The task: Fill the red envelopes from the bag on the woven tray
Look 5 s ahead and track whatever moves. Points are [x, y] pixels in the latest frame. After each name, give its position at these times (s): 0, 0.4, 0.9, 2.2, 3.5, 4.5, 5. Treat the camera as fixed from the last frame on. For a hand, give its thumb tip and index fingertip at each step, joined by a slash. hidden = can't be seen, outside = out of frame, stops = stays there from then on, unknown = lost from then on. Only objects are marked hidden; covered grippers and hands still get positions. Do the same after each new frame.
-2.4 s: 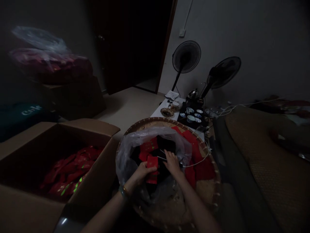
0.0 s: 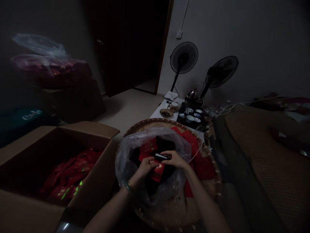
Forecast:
red envelope with gold print: [158, 171] [155, 171] [154, 172] [67, 200] hidden hidden hidden
red envelope with gold print: hidden hidden hidden [147, 154] [150, 164] [151, 160] [150, 162]
black corded heat sealer: [166, 158] [171, 159] [172, 163] stops
left hand: [161, 165]/[160, 163] [158, 162]/[156, 158] [152, 159]/[153, 164] [138, 157]/[137, 154] [147, 156]/[147, 153] [148, 166]/[152, 159] [151, 166]/[153, 161]
right hand: [162, 162]/[160, 154] [167, 161]/[167, 153] [157, 160]/[156, 162] [149, 163]/[148, 158] [153, 158]/[150, 151] [151, 159]/[148, 161] [154, 169]/[149, 169]

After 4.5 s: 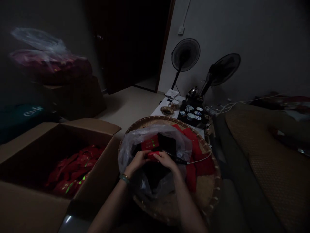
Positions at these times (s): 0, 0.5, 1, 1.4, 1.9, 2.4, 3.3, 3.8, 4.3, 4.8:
left hand: [150, 161]/[154, 154] [154, 161]/[155, 156] [151, 162]/[154, 157] [148, 157]/[151, 157] [143, 156]/[149, 155] [144, 153]/[149, 152] [146, 155]/[149, 154] [146, 157]/[150, 153] stops
right hand: [154, 155]/[151, 157] [156, 164]/[151, 164] [154, 167]/[149, 166] [160, 173]/[154, 165] [155, 172]/[148, 166] [156, 164]/[156, 157] [163, 153]/[156, 154] [152, 163]/[151, 154] [157, 163]/[151, 155] [157, 159]/[152, 157]

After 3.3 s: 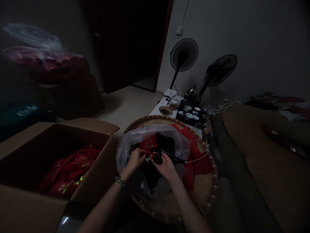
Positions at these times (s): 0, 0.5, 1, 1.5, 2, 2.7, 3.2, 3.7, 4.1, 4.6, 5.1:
right hand: [161, 152]/[155, 153] [151, 162]/[149, 153] [155, 162]/[149, 155] [155, 158]/[150, 156] [155, 159]/[151, 157] [151, 158]/[148, 155] [150, 157]/[146, 153] [151, 153]/[148, 149] [153, 154]/[150, 151] [150, 159]/[147, 157] [152, 159]/[148, 154]

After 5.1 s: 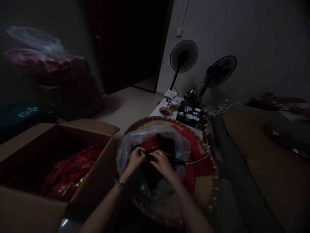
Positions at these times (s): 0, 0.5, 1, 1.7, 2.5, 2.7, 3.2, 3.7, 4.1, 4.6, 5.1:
red envelope with gold print: [148, 154] [147, 153] [149, 154] [150, 157] [152, 159] [151, 158] [152, 160] [153, 167] [152, 168] [151, 170] [151, 163]
left hand: [144, 154]/[144, 151] [144, 156]/[145, 151] [148, 155]/[150, 153] [151, 165]/[150, 163] [154, 167]/[153, 165] [154, 166]/[153, 163] [156, 170]/[154, 167] [153, 156]/[153, 163] [153, 157]/[153, 160] [152, 156]/[152, 161] [156, 162]/[155, 161]
right hand: [153, 161]/[149, 156] [152, 160]/[149, 153] [151, 161]/[149, 162] [153, 159]/[153, 158] [153, 159]/[152, 159] [155, 158]/[155, 155] [153, 160]/[154, 160] [155, 156]/[155, 153] [155, 156]/[156, 158] [155, 158]/[155, 158] [166, 162]/[165, 151]

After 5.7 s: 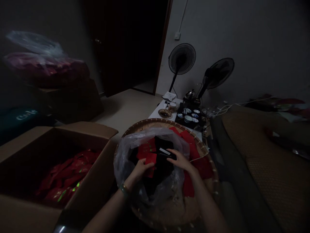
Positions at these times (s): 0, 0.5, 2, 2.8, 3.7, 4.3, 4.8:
red envelope with gold print: [150, 165] [158, 165] [155, 162] [153, 160] [151, 161] stops
left hand: [155, 163]/[154, 163] [163, 161]/[162, 160] [160, 160]/[158, 161] [157, 156]/[154, 154] [153, 154]/[153, 155] stops
right hand: [168, 159]/[166, 150] [165, 156]/[161, 151] [164, 153]/[162, 146] [167, 156]/[165, 149] [168, 155]/[166, 150] [164, 157]/[161, 151] [169, 154]/[167, 149]

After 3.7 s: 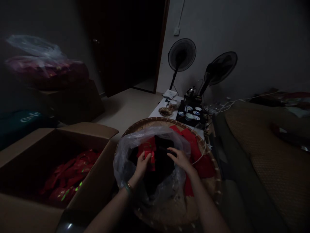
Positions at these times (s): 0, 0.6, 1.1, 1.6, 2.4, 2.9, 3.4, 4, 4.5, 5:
red envelope with gold print: [150, 161] [152, 161] [152, 162] [156, 165] [152, 166] [156, 165] [156, 169] [155, 167] [153, 163] [153, 173]
left hand: [152, 154]/[152, 154] [154, 156]/[153, 155] [153, 155]/[152, 155] [157, 156]/[156, 159] [157, 159]/[155, 162] [161, 164]/[159, 163] [160, 173]/[156, 172] [161, 171]/[158, 167] [158, 166]/[156, 161] [152, 159]/[152, 162]
right hand: [168, 154]/[166, 150] [163, 156]/[161, 151] [169, 154]/[167, 148] [163, 158]/[161, 148] [168, 152]/[166, 147] [163, 155]/[160, 152] [167, 150]/[165, 146] [160, 156]/[161, 155] [159, 159]/[158, 160] [159, 160]/[158, 162]

